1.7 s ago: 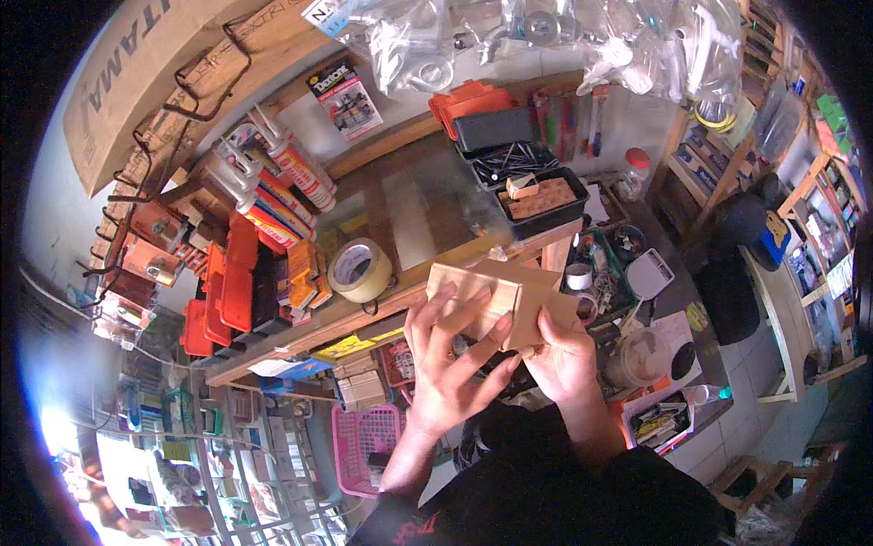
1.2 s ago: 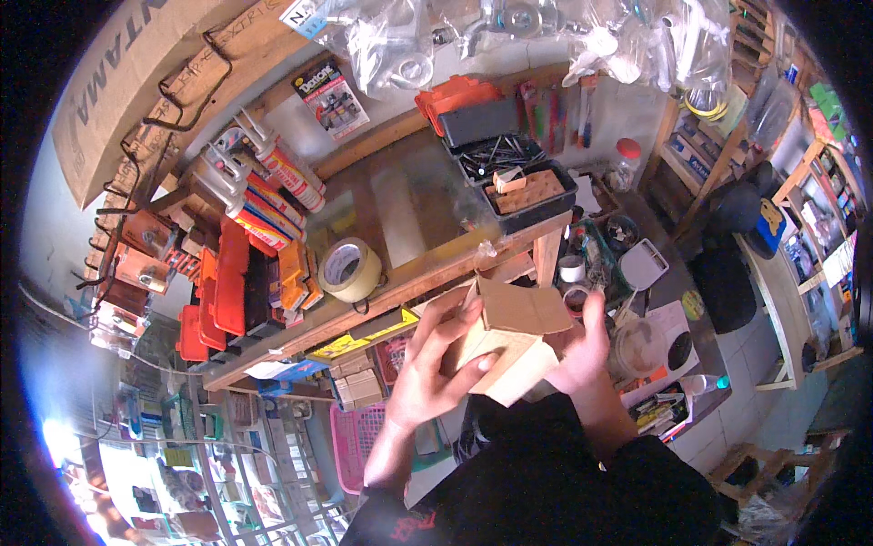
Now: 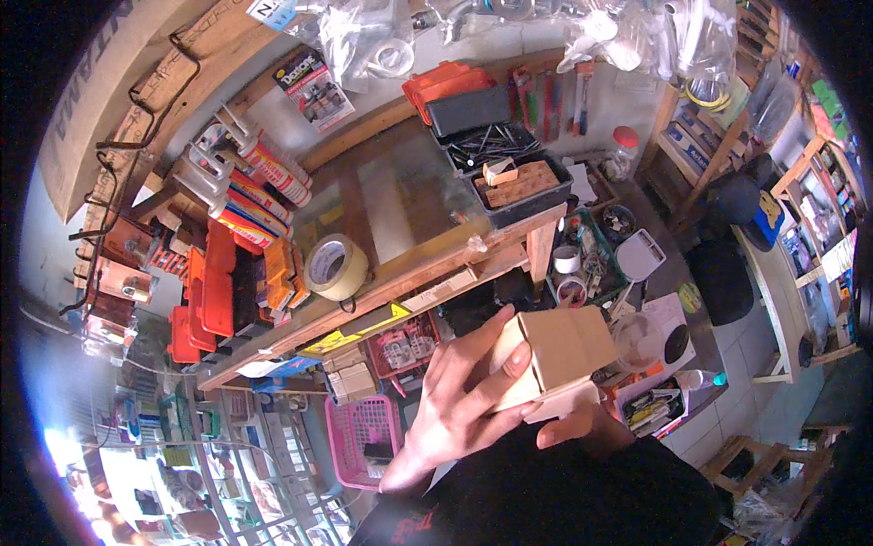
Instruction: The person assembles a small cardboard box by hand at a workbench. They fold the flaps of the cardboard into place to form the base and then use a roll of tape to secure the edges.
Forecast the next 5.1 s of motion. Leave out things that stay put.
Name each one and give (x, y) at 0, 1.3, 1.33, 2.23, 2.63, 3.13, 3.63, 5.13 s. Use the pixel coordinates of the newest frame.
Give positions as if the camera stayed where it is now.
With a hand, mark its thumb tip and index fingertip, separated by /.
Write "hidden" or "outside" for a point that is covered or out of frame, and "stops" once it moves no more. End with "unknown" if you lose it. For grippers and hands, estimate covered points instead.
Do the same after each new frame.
small brown cardboard box: (548, 358) (498, 368) (497, 365) (519, 367) (521, 356) (482, 339) (484, 319) (372, 232)
left hand: (534, 403)/(530, 347) (473, 407)/(449, 337) (471, 403)/(443, 334) (498, 418)/(462, 348) (506, 401)/(502, 339) (468, 364)/(428, 289) (479, 339)/(445, 281) (358, 279)/(342, 254)
right hand: (533, 446)/(502, 389) (495, 417)/(475, 386) (495, 414)/(475, 381) (516, 430)/(499, 389) (523, 412)/(506, 357) (568, 301)/(527, 282) (539, 302)/(494, 277) (457, 259)/(448, 228)

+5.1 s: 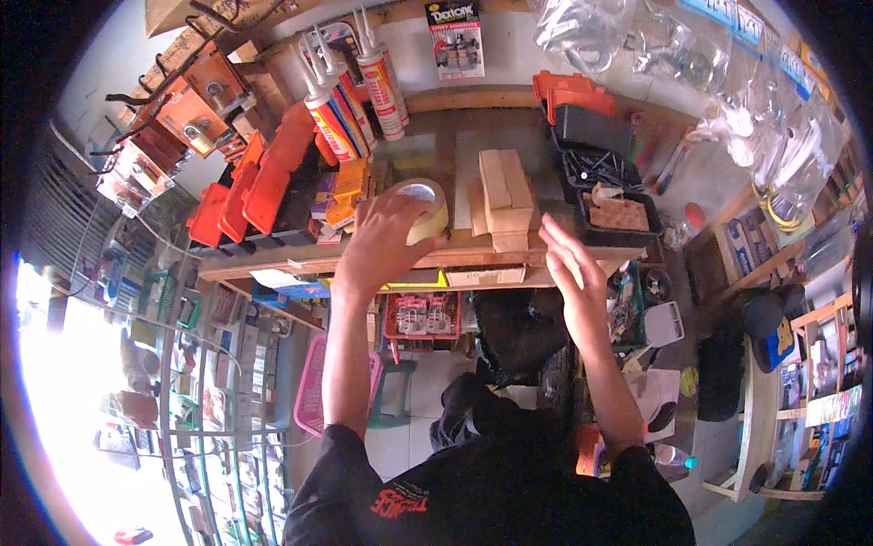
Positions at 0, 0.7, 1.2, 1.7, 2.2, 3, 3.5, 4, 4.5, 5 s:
roll of clear packing tape: (419, 212) (453, 265) (488, 314) (502, 325) (507, 311) (514, 309) (520, 326) (530, 341) (553, 347) (561, 353)
left hand: (437, 231)/(431, 200) (452, 338)/(467, 311) (477, 377)/(442, 257) (499, 383)/(503, 318) (503, 365)/(487, 294) (501, 361)/(480, 320) (505, 386)/(481, 335) (512, 395)/(493, 338) (517, 402)/(502, 361) (521, 405)/(506, 363)
right hand: (551, 255)/(549, 223) (481, 310)/(474, 285) (490, 371)/(495, 358) (515, 362)/(519, 357) (517, 352)/(522, 344) (518, 355)/(524, 343) (523, 366)/(527, 359) (532, 376)/(532, 371) (537, 384)/(539, 377) (544, 391)/(545, 381)

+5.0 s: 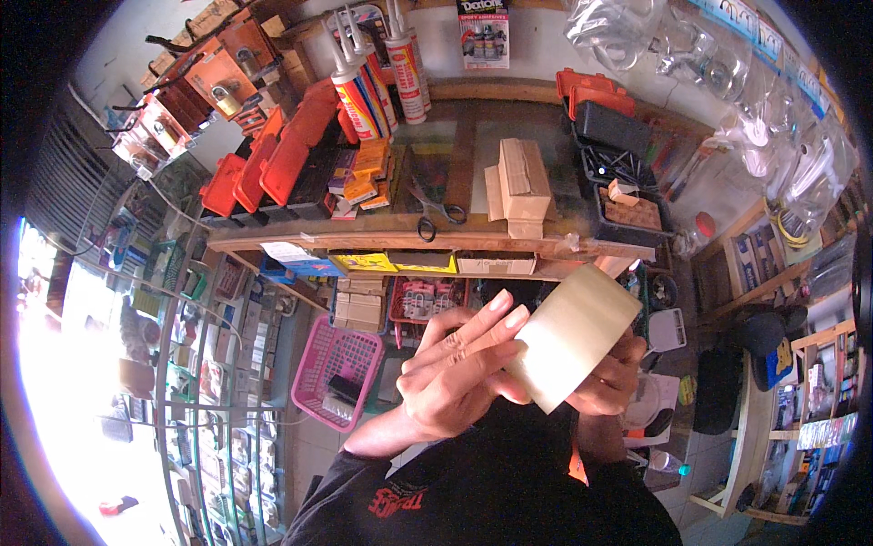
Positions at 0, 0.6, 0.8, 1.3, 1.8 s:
roll of clear packing tape: (572, 337) (579, 349) stops
left hand: (529, 388)/(517, 342) (537, 402)/(515, 347) (532, 397)/(515, 358) (529, 408)/(505, 354) (528, 403)/(505, 375)

